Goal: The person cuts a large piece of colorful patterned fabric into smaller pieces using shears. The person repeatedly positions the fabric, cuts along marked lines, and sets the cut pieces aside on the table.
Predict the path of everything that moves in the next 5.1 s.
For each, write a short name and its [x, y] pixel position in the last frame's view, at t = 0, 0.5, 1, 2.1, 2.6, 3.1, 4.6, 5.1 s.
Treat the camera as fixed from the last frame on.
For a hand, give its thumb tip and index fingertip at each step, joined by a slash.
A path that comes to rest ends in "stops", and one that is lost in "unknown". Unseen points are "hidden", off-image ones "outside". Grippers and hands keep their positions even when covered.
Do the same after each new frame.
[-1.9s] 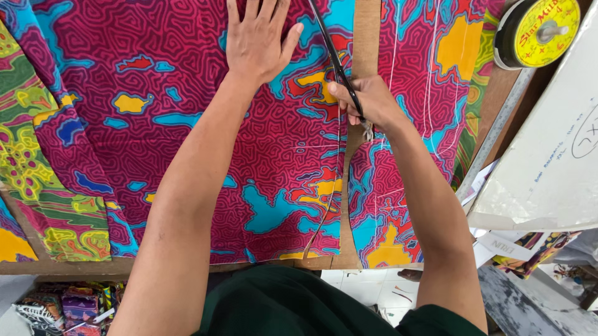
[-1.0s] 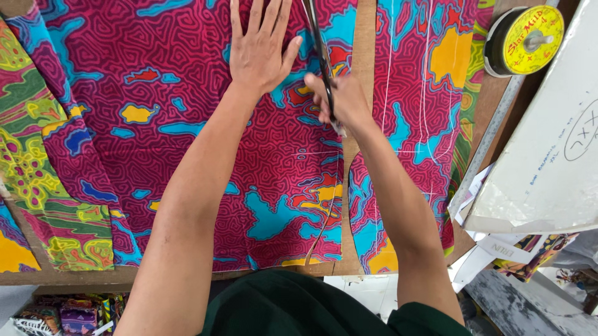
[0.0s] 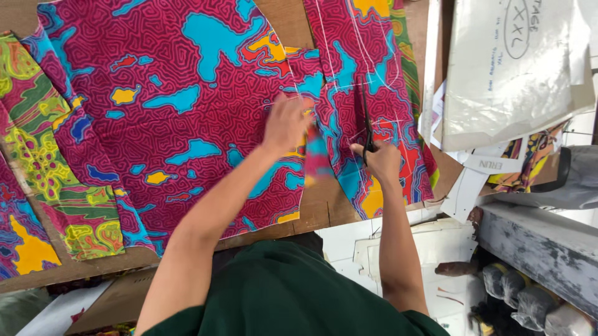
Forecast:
black-handled shears: [366, 121] [357, 118] [347, 115] stops
large magenta fabric panel with green floral border: [168, 126] [168, 126] [168, 126] [140, 85] [174, 73] [172, 82] [189, 133] [194, 126]
small magenta and blue fabric scrap: [316, 149] [310, 95] [161, 264] hidden hidden hidden hidden hidden
left hand: [308, 121]/[309, 114] [302, 89]/[303, 81] [146, 270]/[149, 268] [73, 161]/[46, 139] [187, 196]/[185, 187] [135, 175]/[134, 166] [92, 110]/[97, 101] [94, 81]/[94, 78]
right hand: [352, 147]/[371, 159] [340, 145]/[366, 130] [280, 145]/[294, 141] [194, 76]/[214, 44] outside [240, 197]/[241, 177] [288, 125]/[290, 115] [293, 103]/[300, 105]

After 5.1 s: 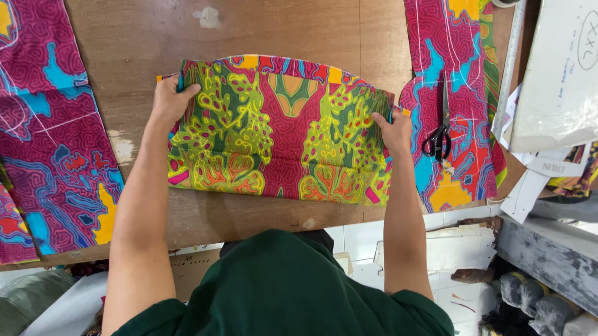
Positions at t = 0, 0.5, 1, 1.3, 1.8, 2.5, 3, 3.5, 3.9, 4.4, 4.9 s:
large magenta fabric panel with green floral border: [280, 131] [281, 125] [283, 128] [277, 121] [291, 110] [229, 115] [224, 114] [220, 119] [228, 115] [252, 133] [263, 153]
left hand: [198, 84]/[197, 81] [191, 79]/[177, 60] [194, 130]/[184, 108] [216, 167]/[211, 146] [305, 208]/[309, 183] [139, 158]/[167, 143] [162, 158]/[161, 155] [210, 151]/[198, 130] [222, 146]/[211, 119] [251, 202]/[269, 201] [249, 209]/[249, 199]
right hand: [374, 114]/[378, 117] [386, 107]/[396, 103] [344, 153]/[360, 133] [335, 183]/[342, 164] [387, 175]/[395, 179] [168, 200]/[160, 173] [274, 180]/[259, 159] [226, 161]/[226, 134] [302, 127]/[310, 113] [284, 167]/[285, 156] [336, 128]/[339, 123]

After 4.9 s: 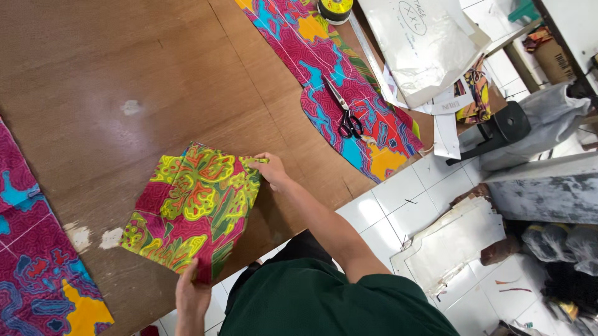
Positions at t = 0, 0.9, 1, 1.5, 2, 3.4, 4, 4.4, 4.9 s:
black-handled shears: [344, 110] [344, 110] [344, 110] [339, 133] [346, 139] [248, 248] [217, 236] [198, 228] [179, 219]
large magenta fabric panel with green floral border: [194, 207] [420, 57] [412, 67] [399, 58] stops
long chalk-marked patterned fabric strip: [332, 84] [332, 84] [332, 84] [332, 115] [310, 133] [210, 187] stops
left hand: [193, 263]/[193, 256] [370, 51]/[367, 49] [356, 78]/[353, 75] [372, 206]/[371, 187] [308, 238]/[312, 218] [195, 242]/[176, 230] [203, 242]/[175, 231] stops
right hand: [249, 164]/[252, 160] [466, 69]/[475, 60] [450, 90]/[465, 74] [340, 158]/[343, 143] [346, 159]/[358, 162] [261, 258]/[275, 261] [231, 243]/[246, 248] [211, 234]/[228, 240] [189, 225]/[209, 230]

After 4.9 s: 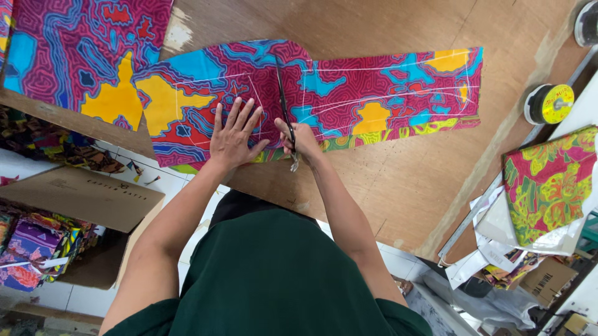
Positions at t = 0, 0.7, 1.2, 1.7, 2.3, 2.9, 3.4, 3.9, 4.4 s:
black-handled shears: [285, 112] [363, 170] [420, 209] [417, 178] [411, 190] stops
long chalk-marked patterned fabric strip: [313, 103] [336, 102] [396, 97] [435, 80] [381, 115] stops
squarish patterned fabric piece with pocket outline: hidden hidden [217, 94] [217, 94] [238, 116] [258, 117] [255, 117] [259, 116] [269, 123]
left hand: [267, 141]/[258, 106] [298, 140]/[301, 111] [403, 119]/[421, 101] [379, 80]/[389, 60] [271, 125]/[268, 98] [197, 152]/[200, 142] [192, 152]/[196, 142] [214, 148]/[214, 145] [210, 114]/[213, 111]
right hand: [277, 119]/[283, 137] [342, 167]/[346, 184] [393, 208]/[388, 222] [389, 186]/[403, 201] [346, 171]/[348, 166] [285, 174]/[285, 161] [281, 173]/[281, 160] [280, 173]/[283, 159] [325, 154]/[319, 150]

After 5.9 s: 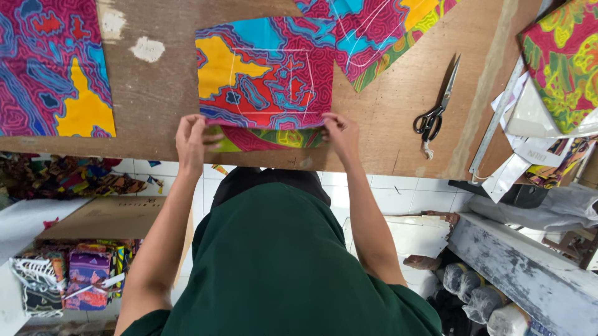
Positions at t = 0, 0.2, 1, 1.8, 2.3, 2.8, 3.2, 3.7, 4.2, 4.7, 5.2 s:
black-handled shears: [437, 107] [437, 107] [437, 107] [437, 107] [437, 107] [437, 107] [433, 106] [399, 142] [280, 198] [266, 190] [293, 179]
squarish patterned fabric piece with pocket outline: [265, 82] [266, 84] [270, 85] [268, 88] [272, 89] [262, 95] [242, 99] [246, 70] [242, 70] [236, 61] [229, 49]
left hand: [203, 122]/[204, 118] [202, 117]/[194, 112] [200, 111]/[188, 102] [210, 128]/[210, 133] [215, 124]/[202, 120] [274, 115]/[287, 92] [259, 113]/[259, 86] [263, 86]/[263, 59] [204, 167]/[208, 160] [240, 102]/[257, 84] [235, 53]/[229, 22]
right hand: [326, 118]/[322, 114] [328, 116]/[326, 114] [339, 111]/[343, 98] [324, 125]/[325, 129] [339, 125]/[344, 129] [405, 127]/[427, 114] [408, 131]/[421, 117] [379, 153]/[373, 164] [280, 213]/[268, 219] [264, 207]/[257, 213] [280, 197]/[275, 201]

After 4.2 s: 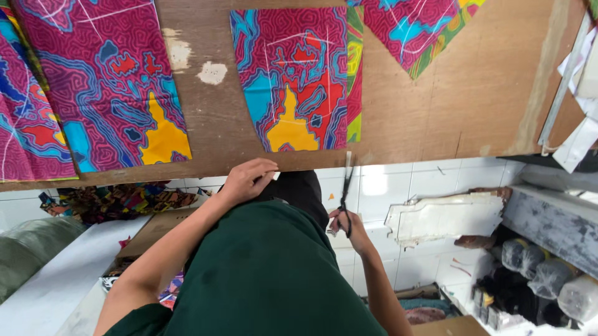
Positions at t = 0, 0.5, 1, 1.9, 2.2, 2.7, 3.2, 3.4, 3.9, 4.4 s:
black-handled shears: [345, 196] [331, 190] [357, 175] [321, 189] [323, 171] [324, 165] [324, 142] [322, 131] [322, 114] [320, 93]
squarish patterned fabric piece with pocket outline: [297, 79] [290, 71] [281, 61] [275, 83] [275, 83] [277, 78] [277, 74] stops
left hand: [272, 175]/[274, 168] [298, 109]/[312, 90] [289, 65]/[281, 36] [300, 164]/[303, 166] [304, 148]/[305, 141] [308, 110]/[314, 86] [305, 100]/[306, 73] [300, 86]/[301, 59] stops
right hand: [342, 210]/[331, 217] [328, 206]/[320, 212] [342, 194]/[336, 199] [319, 210]/[313, 217] [313, 190]/[314, 199] [311, 187]/[312, 200] [310, 165]/[313, 180] [309, 154]/[311, 169] [308, 140]/[312, 156] [307, 120]/[310, 139]

